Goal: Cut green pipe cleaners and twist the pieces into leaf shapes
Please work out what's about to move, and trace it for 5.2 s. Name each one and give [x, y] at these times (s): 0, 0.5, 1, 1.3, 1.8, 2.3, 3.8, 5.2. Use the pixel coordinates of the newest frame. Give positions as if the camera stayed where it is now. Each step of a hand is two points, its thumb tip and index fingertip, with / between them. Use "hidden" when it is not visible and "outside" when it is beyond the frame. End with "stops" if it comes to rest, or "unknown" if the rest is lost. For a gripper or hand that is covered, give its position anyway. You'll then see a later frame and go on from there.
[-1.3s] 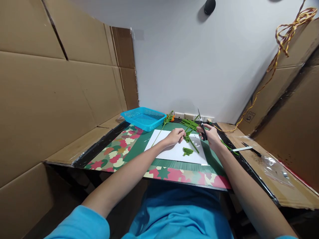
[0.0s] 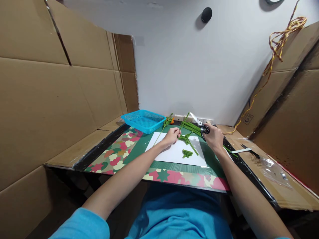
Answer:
left hand: [180, 129]/[181, 134] [181, 131]/[181, 135] [181, 130]/[181, 135] [181, 130]/[181, 135] [182, 131]/[182, 135] [182, 132]/[182, 136] [183, 134]/[184, 137] [184, 135]/[184, 137]

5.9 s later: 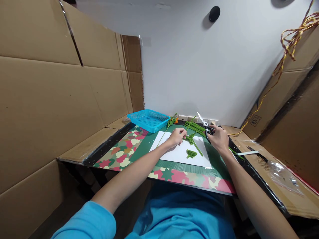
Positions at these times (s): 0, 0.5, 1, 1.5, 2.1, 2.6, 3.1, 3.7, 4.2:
black-handled scissors: [206, 125] [205, 127] [204, 128] [204, 129] [204, 131] [204, 131] [202, 134] stops
right hand: [207, 132]/[208, 126] [207, 134]/[207, 128] [206, 135]/[206, 129] [206, 136]/[207, 131] [207, 137]/[208, 131] [207, 137]/[207, 131] [205, 139]/[205, 132] stops

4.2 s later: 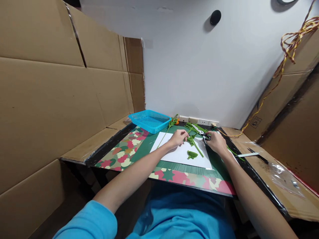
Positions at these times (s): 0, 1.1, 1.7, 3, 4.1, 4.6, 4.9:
green pipe cleaner: [191, 130] [187, 124] [186, 125] [187, 119] [188, 122] [188, 122] [184, 122]
left hand: [187, 134]/[188, 137] [181, 131]/[183, 133] [181, 126]/[182, 130] [180, 125]/[180, 128] [183, 129]/[183, 131] [181, 129]/[181, 129] [179, 127]/[178, 127]
right hand: [206, 140]/[205, 134] [204, 141]/[200, 133] [206, 137]/[204, 130] [200, 138]/[200, 131] [205, 137]/[203, 129] [204, 136]/[203, 129] [202, 136]/[200, 128]

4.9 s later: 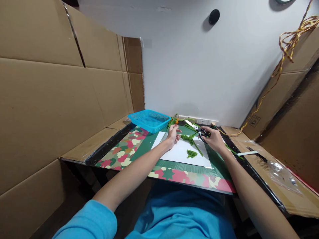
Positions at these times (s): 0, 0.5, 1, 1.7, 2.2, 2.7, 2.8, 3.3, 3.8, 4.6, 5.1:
black-handled scissors: [197, 129] [195, 134] [198, 136] [198, 139] stops
green pipe cleaner: [184, 121] [183, 128] [178, 124] [177, 127] [180, 129] [183, 130] [183, 130] [184, 131] [184, 131] [188, 134] [188, 135]
left hand: [178, 126]/[178, 126] [177, 123]/[177, 126] [173, 121]/[174, 123] [175, 125]/[176, 127] [180, 128]/[180, 129] [184, 130]/[184, 129] [184, 130]/[184, 129] [189, 133]/[188, 132] [188, 132]/[188, 132] [186, 131]/[187, 132] [185, 130]/[188, 135]
right hand: [201, 135]/[200, 128] [199, 140]/[196, 134] [204, 140]/[201, 134] [204, 143]/[200, 138] [203, 140]/[200, 137] [199, 138]/[194, 134] [199, 137]/[194, 131] [199, 137]/[196, 138] [196, 137]/[195, 137] [195, 139]/[190, 133] [195, 139]/[191, 132]

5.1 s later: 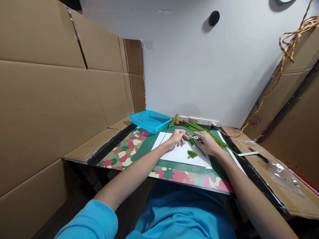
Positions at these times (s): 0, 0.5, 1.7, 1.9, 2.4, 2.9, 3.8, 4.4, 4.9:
green pipe cleaner: [189, 135] [189, 136] [189, 136] [190, 136] [191, 135] [195, 134] stops
left hand: [186, 131]/[189, 135] [186, 132]/[188, 136] [189, 133]/[187, 138] [191, 134]/[186, 139] [190, 133]/[187, 138] [193, 135]/[189, 140] [194, 136]/[191, 141] [194, 136]/[193, 135] [193, 133]/[193, 137]
right hand: [195, 139]/[191, 133] [197, 138]/[190, 137] [193, 134]/[188, 135] [194, 133]/[189, 134] [196, 131]/[192, 134] [198, 127]/[199, 133] [198, 130]/[199, 131] stops

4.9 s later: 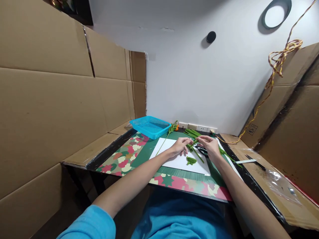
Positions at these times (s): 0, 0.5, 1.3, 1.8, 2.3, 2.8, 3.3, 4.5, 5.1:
left hand: [193, 139]/[193, 143] [195, 144]/[193, 144] [197, 147]/[193, 148] [197, 147]/[194, 150] [197, 146]/[194, 149] [195, 145]/[194, 148] [190, 139]/[189, 142] [193, 143]/[192, 146] [193, 144]/[193, 148]

